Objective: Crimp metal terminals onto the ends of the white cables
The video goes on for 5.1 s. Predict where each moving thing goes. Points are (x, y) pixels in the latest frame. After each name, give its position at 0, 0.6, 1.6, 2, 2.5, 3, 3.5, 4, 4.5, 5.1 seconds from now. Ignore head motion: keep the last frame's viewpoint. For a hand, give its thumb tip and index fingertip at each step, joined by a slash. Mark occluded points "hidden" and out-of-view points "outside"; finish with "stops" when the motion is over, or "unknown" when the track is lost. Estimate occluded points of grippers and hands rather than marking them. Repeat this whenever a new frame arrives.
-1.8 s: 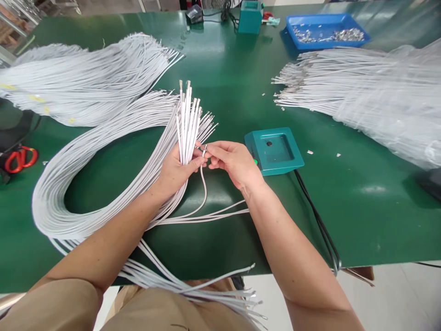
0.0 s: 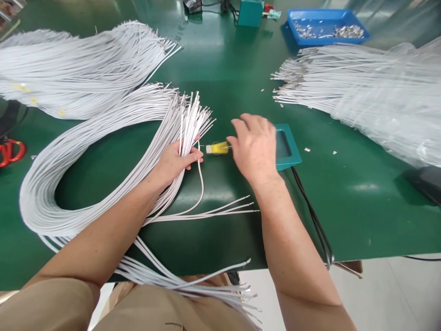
single white cable: hidden hidden (203, 186) (205, 189) (202, 186) (202, 187) (202, 189) (204, 189) (204, 190) (175, 225)
left hand: (205, 155)/(202, 142) (205, 154)/(200, 146) (207, 154)/(196, 152) (211, 159)/(200, 154) (206, 154)/(195, 150) (207, 156)/(203, 141) (205, 153)/(205, 141) (209, 155)/(206, 149) (207, 154)/(204, 145) (196, 140)/(197, 143)
right hand: (228, 137)/(227, 130) (202, 145)/(208, 151) (202, 140)/(210, 149) (202, 135)/(208, 150) (201, 134)/(205, 147) (205, 143)/(203, 151) (219, 143)/(217, 143) (232, 145)/(224, 149) (241, 132)/(244, 118) (177, 215)/(188, 222)

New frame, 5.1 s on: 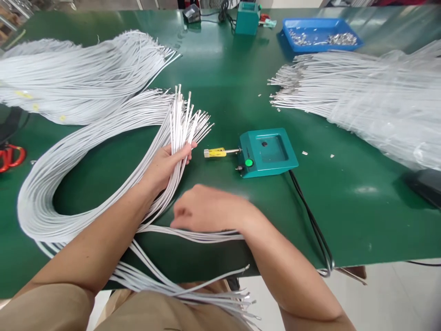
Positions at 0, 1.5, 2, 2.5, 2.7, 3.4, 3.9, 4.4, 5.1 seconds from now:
bunch of white cables: (178, 141) (186, 146) (180, 145) (186, 146) (187, 146) (193, 147) (183, 144) (184, 143) (178, 142)
left hand: (194, 144)/(195, 147) (205, 161)/(196, 156) (201, 156)/(195, 153) (203, 158)/(204, 146) (204, 158)/(203, 144) (208, 162)/(206, 157) (201, 158)/(197, 147) (198, 154)/(198, 153) (200, 154)/(189, 151)
right hand: (174, 220)/(185, 227) (201, 135)/(202, 153) (198, 139)/(202, 153) (206, 149)/(205, 152) (226, 148)/(222, 147) (226, 147)/(224, 142) (204, 159)/(204, 156) unknown

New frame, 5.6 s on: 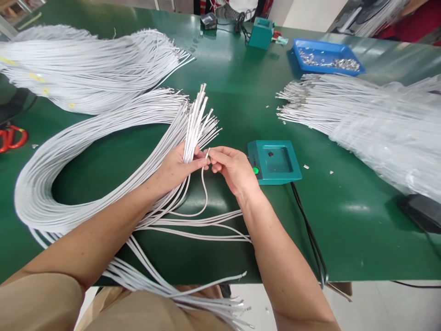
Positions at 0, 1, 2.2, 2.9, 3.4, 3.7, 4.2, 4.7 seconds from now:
bunch of white cables: (189, 145) (190, 147) (197, 148) (200, 150) (190, 145) (190, 143) (193, 147) (191, 147)
single white cable: (206, 193) (207, 194) (207, 196) (207, 196) (200, 170) (201, 184) (201, 198) (212, 217)
left hand: (212, 160)/(200, 155) (211, 161)/(202, 154) (213, 162)/(210, 150) (213, 166)/(211, 153) (208, 158)/(202, 145) (204, 151)/(202, 150) (210, 158)/(203, 157) (212, 165)/(198, 158)
right hand: (208, 150)/(210, 156) (209, 146)/(208, 153) (234, 157)/(229, 158) (245, 146)/(249, 135) (185, 193)/(190, 194) (181, 215)/(192, 224) (213, 188)/(208, 190) (210, 165)/(206, 165)

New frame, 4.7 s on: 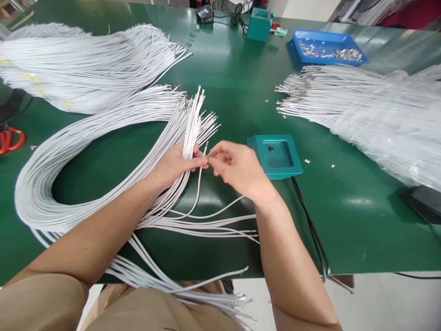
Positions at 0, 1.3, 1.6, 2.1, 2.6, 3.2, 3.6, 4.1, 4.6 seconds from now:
bunch of white cables: (189, 143) (188, 144) (192, 144) (195, 146) (199, 147) (189, 143) (189, 141) (202, 150) (191, 145)
single white cable: hidden hidden hidden hidden hidden hidden hidden (196, 181) (201, 190)
left hand: (210, 161)/(196, 155) (210, 158)/(199, 155) (210, 158)/(210, 143) (211, 158)/(210, 146) (213, 160)/(211, 148) (208, 157)/(204, 148) (205, 149)/(204, 145) (216, 166)/(213, 161) (214, 158)/(202, 155)
right hand: (209, 161)/(205, 162) (207, 141)/(210, 153) (211, 148)/(207, 155) (232, 152)/(226, 154) (232, 149)/(229, 149) (193, 176)/(194, 180) (184, 207)/(200, 217) (213, 134)/(219, 138) (209, 137)/(213, 144)

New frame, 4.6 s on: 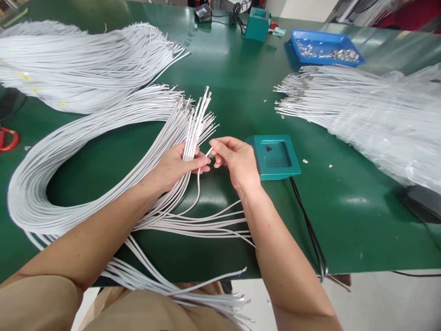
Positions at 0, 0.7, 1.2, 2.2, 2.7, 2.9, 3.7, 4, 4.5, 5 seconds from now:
single white cable: hidden hidden hidden hidden hidden hidden (187, 186) (193, 188) (194, 188) (197, 189)
left hand: (212, 159)/(201, 156) (212, 160)/(199, 157) (209, 158)/(199, 154) (210, 159)/(208, 146) (212, 163)/(210, 157) (210, 161)/(208, 151) (206, 161)/(202, 153) (208, 157)/(204, 156) (207, 155)/(195, 153) (209, 159)/(196, 158)
right hand: (208, 138)/(211, 144) (209, 136)/(211, 154) (208, 138)/(208, 152) (233, 155)/(225, 155) (236, 144)/(239, 134) (242, 143)/(247, 129) (201, 154)/(208, 164) (204, 144)/(211, 150) (205, 147)/(206, 152) (208, 134)/(209, 156)

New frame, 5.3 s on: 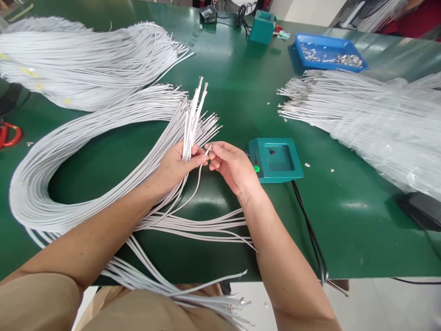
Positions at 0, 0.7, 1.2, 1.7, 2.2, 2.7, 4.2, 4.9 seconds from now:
bunch of white cables: (187, 145) (189, 145) (190, 144) (199, 147) (200, 147) (194, 146) (193, 147) (199, 149)
left hand: (209, 156)/(201, 156) (209, 156)/(202, 150) (207, 157)/(209, 148) (212, 159)/(211, 146) (215, 162)/(212, 149) (211, 161)/(209, 142) (213, 160)/(204, 147) (212, 160)/(211, 147)
right hand: (212, 140)/(211, 149) (210, 144)/(208, 147) (212, 149)/(207, 157) (237, 156)/(229, 157) (244, 144)/(246, 136) (225, 146)/(218, 148) (209, 145)/(205, 157) (235, 157)/(228, 156)

